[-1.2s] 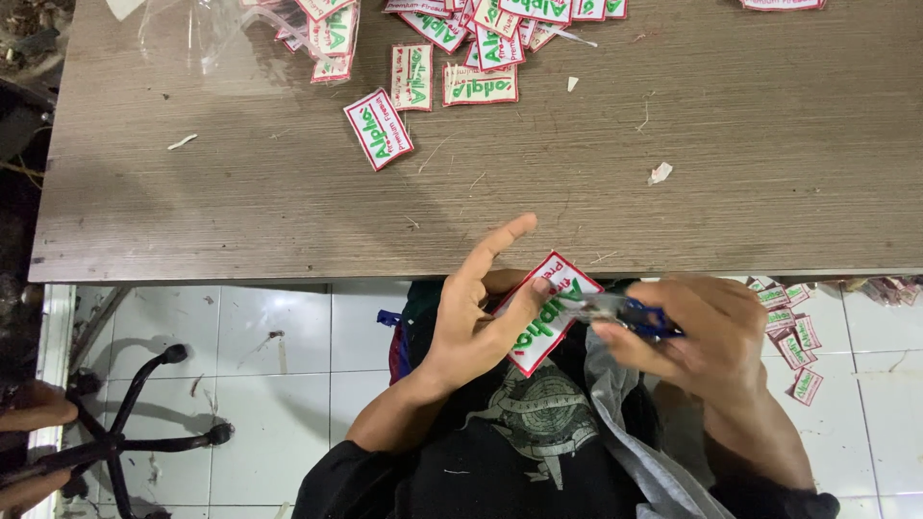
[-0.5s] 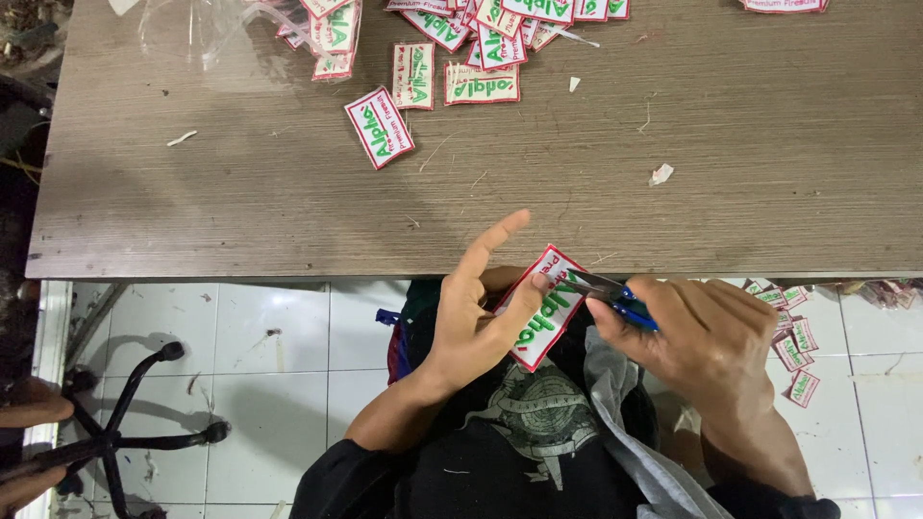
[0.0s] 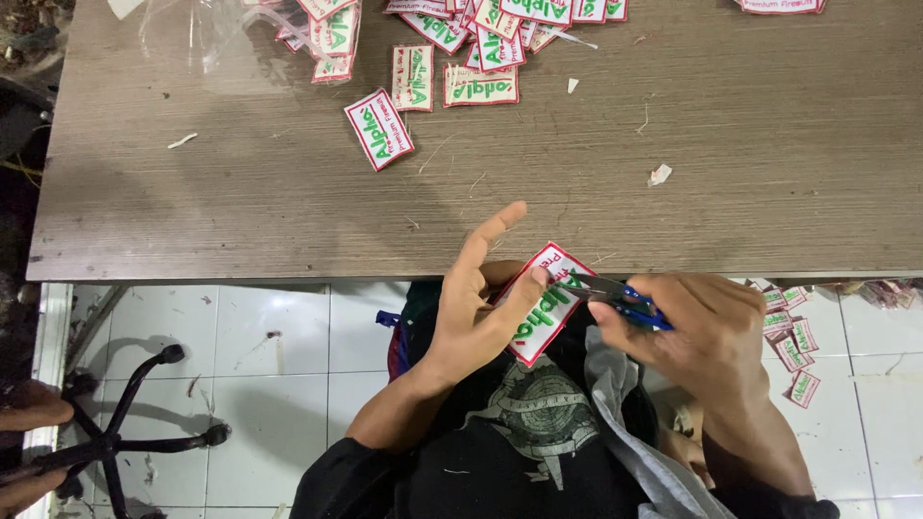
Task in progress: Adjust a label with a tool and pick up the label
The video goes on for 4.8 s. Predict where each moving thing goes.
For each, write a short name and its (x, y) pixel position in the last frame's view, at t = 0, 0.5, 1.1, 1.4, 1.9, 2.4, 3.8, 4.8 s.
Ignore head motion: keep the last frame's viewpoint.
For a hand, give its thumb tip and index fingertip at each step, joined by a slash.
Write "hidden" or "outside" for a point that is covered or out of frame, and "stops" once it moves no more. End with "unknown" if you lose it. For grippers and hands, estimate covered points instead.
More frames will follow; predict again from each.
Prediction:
white red-bordered Alpha label: (542, 304) (543, 302) (543, 301) (543, 300) (541, 304) (555, 291) (543, 278) (546, 282)
blue-handled thread snips: (622, 297) (617, 294) (622, 289) (622, 300) (641, 291) (650, 292) (623, 291) (619, 301)
left hand: (543, 272)/(526, 206) (545, 269)/(524, 206) (546, 267)/(526, 207) (541, 267)/(526, 211) (541, 273)/(529, 219) (462, 225)/(450, 166) (549, 287)/(554, 291) (559, 293)/(552, 301)
right hand: (595, 297)/(641, 298) (590, 292)/(637, 295) (589, 289)/(640, 291) (591, 309)/(638, 298) (617, 304)/(645, 299) (608, 281)/(613, 304) (599, 299)/(632, 290) (601, 298)/(623, 305)

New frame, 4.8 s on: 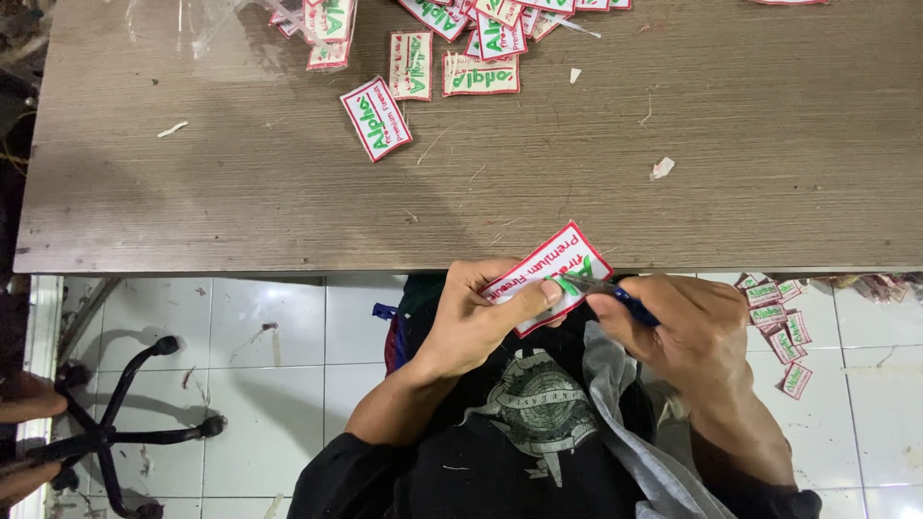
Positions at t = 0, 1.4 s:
left hand: (560, 289)/(553, 297) (542, 285)/(544, 296)

